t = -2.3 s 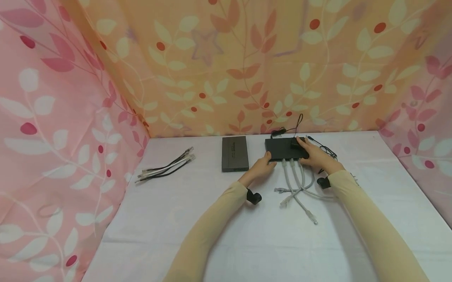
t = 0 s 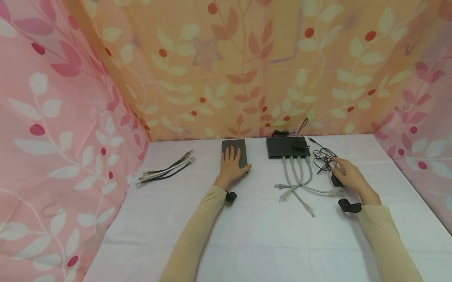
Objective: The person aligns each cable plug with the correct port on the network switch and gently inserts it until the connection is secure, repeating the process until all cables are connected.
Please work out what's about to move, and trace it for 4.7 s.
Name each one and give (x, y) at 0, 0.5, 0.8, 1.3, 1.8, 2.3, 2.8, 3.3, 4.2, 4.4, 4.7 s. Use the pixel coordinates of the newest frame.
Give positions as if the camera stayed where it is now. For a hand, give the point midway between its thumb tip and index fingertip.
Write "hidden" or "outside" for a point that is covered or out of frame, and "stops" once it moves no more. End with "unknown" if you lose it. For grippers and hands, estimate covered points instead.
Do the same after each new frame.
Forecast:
gray network switch: (234, 156) (234, 156) (234, 156) (234, 156) (234, 156) (234, 157) (235, 162) (235, 167) (236, 181) (237, 183) (236, 185)
right hand: (334, 164) (324, 163) (291, 162) (252, 162) (244, 162) (243, 164) (244, 168) (245, 175) (245, 195) (244, 199) (240, 204)

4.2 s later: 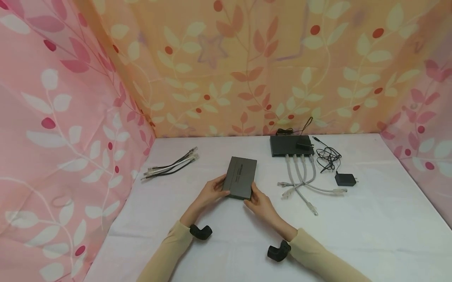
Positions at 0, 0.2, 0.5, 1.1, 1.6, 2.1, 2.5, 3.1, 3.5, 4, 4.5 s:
black power adapter with cord: (334, 165) (334, 165) (334, 165) (334, 165) (334, 165) (334, 165) (334, 165) (331, 164) (332, 164) (338, 163) (343, 154)
right hand: (248, 192) (247, 196) (243, 200) (240, 203) (238, 204) (267, 180) (314, 162) (326, 161) (328, 162) (337, 162) (341, 154)

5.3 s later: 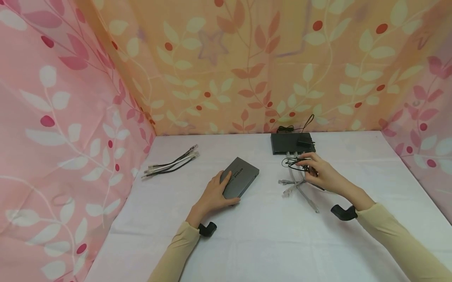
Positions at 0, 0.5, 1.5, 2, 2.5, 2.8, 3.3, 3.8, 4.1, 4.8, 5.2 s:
black power adapter with cord: (301, 166) (289, 180) (287, 184) (286, 179) (285, 178) (285, 177) (284, 182) (280, 187) (280, 187) (289, 196) (292, 198)
right hand: (302, 170) (290, 187) (280, 173) (273, 164) (273, 159) (272, 156) (268, 157) (262, 162) (260, 163) (263, 176) (261, 183)

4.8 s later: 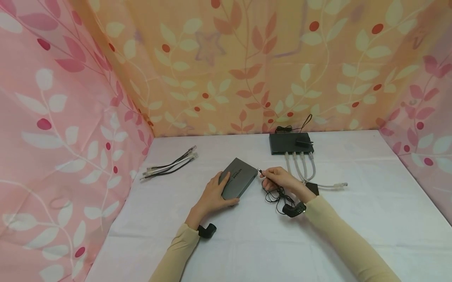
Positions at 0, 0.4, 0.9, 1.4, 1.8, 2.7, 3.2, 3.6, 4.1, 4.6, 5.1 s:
gray network switch: (237, 179) (237, 180) (237, 180) (237, 180) (237, 180) (236, 179) (235, 182) (239, 182) (243, 184) (247, 184) (249, 184)
left hand: (233, 187) (233, 187) (233, 187) (233, 187) (233, 187) (233, 188) (229, 191) (234, 192) (242, 193) (249, 193) (255, 197)

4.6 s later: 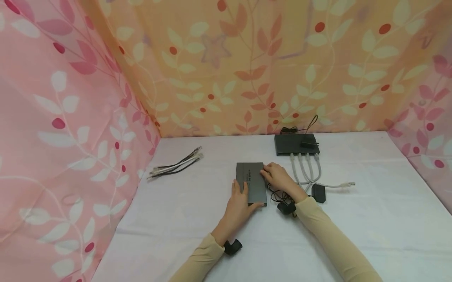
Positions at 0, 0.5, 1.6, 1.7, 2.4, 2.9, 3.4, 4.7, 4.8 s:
black power adapter with cord: (290, 195) (286, 192) (290, 193) (290, 193) (294, 184) (295, 171) (294, 163) (299, 181) (303, 178)
left hand: (254, 193) (260, 197) (251, 178) (252, 177) unknown
right hand: (261, 171) (267, 169) (288, 195) (289, 193) (296, 182) (297, 167) (295, 159) (289, 183) (278, 188)

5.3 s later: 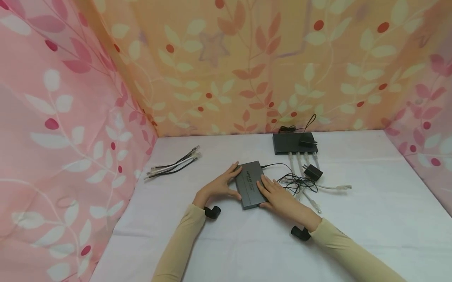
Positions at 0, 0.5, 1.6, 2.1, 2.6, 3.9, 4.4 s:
gray network switch: (252, 185) (258, 181) (258, 179) (258, 179) (259, 179) hidden (258, 179)
left hand: (241, 183) (247, 180) (249, 179) (216, 162) (195, 154) (187, 155) (184, 154)
right hand: (258, 195) (266, 190) stops

